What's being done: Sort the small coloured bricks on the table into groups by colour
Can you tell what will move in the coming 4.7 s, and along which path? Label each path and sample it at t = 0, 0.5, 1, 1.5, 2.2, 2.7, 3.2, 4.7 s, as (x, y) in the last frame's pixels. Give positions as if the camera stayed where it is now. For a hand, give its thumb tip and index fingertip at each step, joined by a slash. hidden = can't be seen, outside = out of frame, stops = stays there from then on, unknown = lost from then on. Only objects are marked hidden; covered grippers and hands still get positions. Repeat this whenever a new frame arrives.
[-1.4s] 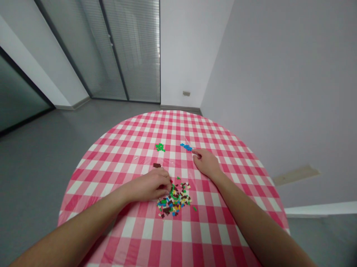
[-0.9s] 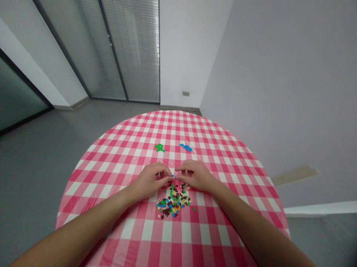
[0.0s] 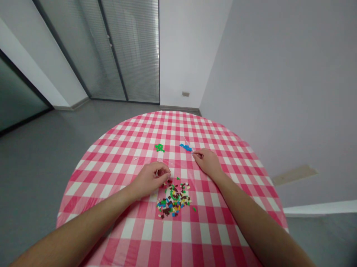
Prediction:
small blue brick: hidden hidden hidden hidden hidden (164, 202) (168, 183) (193, 155)
left hand: (168, 174)/(169, 177) (167, 174)/(169, 177) (166, 174)/(168, 177) (160, 204)/(163, 211) (164, 205)/(166, 213) (161, 201)/(162, 209) (166, 185)/(168, 187) (161, 196)/(165, 201)

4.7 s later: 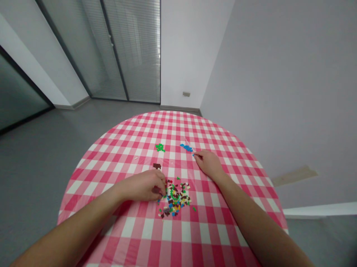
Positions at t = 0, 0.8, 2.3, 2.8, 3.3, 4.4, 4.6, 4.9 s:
small blue brick: hidden hidden hidden (163, 196) hidden (170, 174) stops
left hand: (161, 195)/(165, 200) (161, 194)/(161, 200) (159, 197)/(163, 202) (161, 196)/(162, 200) (168, 179)/(168, 182) (169, 177)/(166, 178) (167, 175)/(167, 176) (169, 173)/(169, 174)
right hand: (196, 155)/(193, 155) (197, 156)/(192, 153) (195, 156)/(190, 150) (195, 156)/(190, 150) (192, 156)/(189, 153) (174, 176)/(171, 178) stops

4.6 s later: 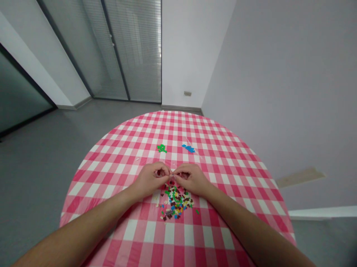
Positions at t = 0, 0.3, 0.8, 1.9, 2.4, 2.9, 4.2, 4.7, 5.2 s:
small blue brick: (172, 174) (173, 175) (189, 158) (194, 153) (192, 152) hidden hidden hidden hidden
small green brick: (180, 180) (180, 180) (180, 180) (180, 180) (180, 180) (180, 180) (175, 175) (153, 155) (153, 157)
left hand: (169, 176)/(168, 178) (171, 175)/(171, 176) (169, 173)/(173, 173) (166, 171)/(170, 173) (165, 175)/(173, 175) (163, 174)/(171, 175) (173, 176)/(176, 178) (152, 156)/(155, 157) (150, 157)/(153, 157)
right hand: (174, 176)/(172, 179) (174, 176)/(173, 178) (191, 159)/(188, 159) (197, 156)/(194, 154) (197, 156)/(193, 153) (180, 180)/(176, 181) (174, 176)/(178, 174) (182, 168)/(180, 166) (183, 166)/(181, 164)

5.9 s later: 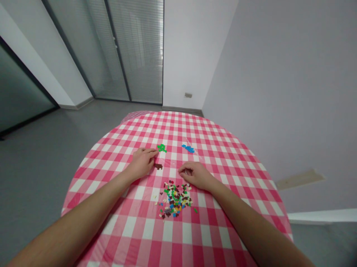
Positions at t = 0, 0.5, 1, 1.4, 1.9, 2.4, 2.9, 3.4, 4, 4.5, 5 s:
left hand: (153, 158)/(160, 154) (154, 157)/(159, 156) (169, 170)/(170, 171) (174, 175)/(173, 175) (166, 165)/(167, 166) (151, 155)/(153, 155) (151, 159)/(157, 157) (152, 159)/(159, 157) (153, 158)/(161, 155) (154, 159)/(160, 161) (159, 166)/(166, 169)
right hand: (182, 174)/(178, 174) (183, 172)/(180, 174) (180, 171)/(179, 173) (176, 172)/(175, 175) (178, 169)/(176, 169) (180, 167)/(176, 164) (180, 168)/(176, 164) (180, 168)/(176, 164) (179, 172)/(175, 171) (177, 187)/(173, 190) (176, 186)/(175, 188)

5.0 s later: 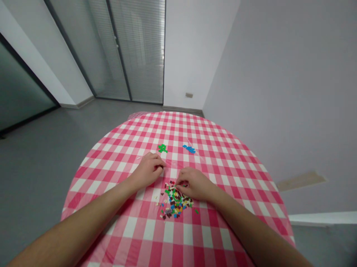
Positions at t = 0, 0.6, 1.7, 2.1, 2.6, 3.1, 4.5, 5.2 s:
small green brick: (175, 185) (174, 174) (157, 153) (158, 153) (161, 151) hidden hidden hidden
small brown brick: hidden hidden (171, 182) (171, 182) (171, 182) (170, 183) (153, 163) (154, 164)
small brown brick: hidden hidden hidden hidden hidden hidden (179, 185) (180, 176)
left hand: (160, 167)/(167, 169) (173, 174)/(174, 177) (152, 158)/(159, 157) (152, 159)/(160, 156) (152, 159)/(161, 155) (157, 161)/(164, 163) (152, 162)/(154, 165) (154, 164)/(159, 166)
right hand: (177, 187)/(176, 189) (176, 174)/(175, 178) (183, 168)/(179, 166) (183, 169)/(178, 167) (183, 180)/(178, 183) (171, 185)/(170, 187) (182, 185)/(179, 188) (182, 176)/(180, 177)

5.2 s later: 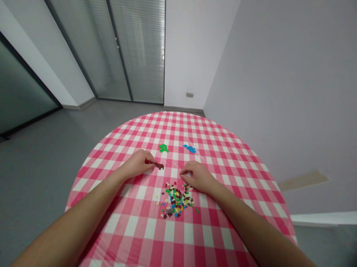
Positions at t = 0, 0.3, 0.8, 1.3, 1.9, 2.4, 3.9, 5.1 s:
small brown brick: (181, 175) (180, 176) (179, 173) (179, 173) (179, 172) (177, 172) (176, 171) (153, 164)
left hand: (154, 164)/(159, 166) (152, 163)/(158, 165) (153, 160)/(157, 163) (153, 162)/(159, 164) (156, 165)/(164, 168) (160, 167)/(166, 170) (172, 171)/(177, 171) (149, 163)/(154, 165)
right hand: (183, 175)/(181, 176) (184, 177)/(180, 176) (181, 173)/(179, 175) (179, 174)/(178, 177) (181, 170)/(179, 171) (179, 173)/(177, 174) (177, 172)/(174, 174) (191, 184)/(185, 189)

